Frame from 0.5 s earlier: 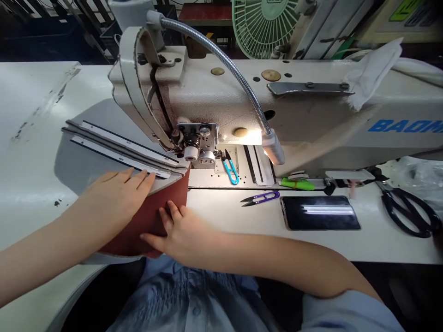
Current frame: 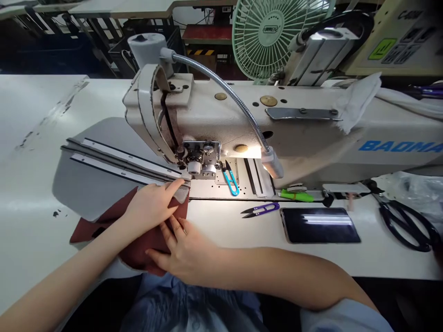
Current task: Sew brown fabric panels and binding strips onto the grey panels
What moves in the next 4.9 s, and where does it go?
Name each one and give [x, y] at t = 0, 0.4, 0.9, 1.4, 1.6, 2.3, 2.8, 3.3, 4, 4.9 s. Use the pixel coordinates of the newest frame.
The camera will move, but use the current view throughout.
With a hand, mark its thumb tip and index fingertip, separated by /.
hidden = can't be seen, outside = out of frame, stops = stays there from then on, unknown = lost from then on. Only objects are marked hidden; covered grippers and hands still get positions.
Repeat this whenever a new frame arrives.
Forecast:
grey and brown fabric panel assembly: [121, 192] [121, 189] [119, 187] [122, 181] [121, 181] [122, 181] [122, 182] [122, 179] [117, 169] [118, 156]
left hand: [170, 201]/[179, 182] [170, 201]/[188, 184] [167, 202]/[186, 183] [175, 185]/[188, 174] [175, 190]/[187, 175] [178, 191]/[186, 182] [176, 192]/[189, 183] [181, 180]/[185, 179] [180, 180]/[182, 184] [167, 208]/[180, 202]
right hand: [160, 265]/[148, 246] [157, 265]/[149, 245] [159, 265]/[149, 246] [167, 243]/[154, 233] [168, 241]/[156, 231] [166, 240]/[156, 231] [166, 240]/[156, 231] [171, 224]/[158, 218] [170, 207]/[168, 206] [165, 241]/[165, 217]

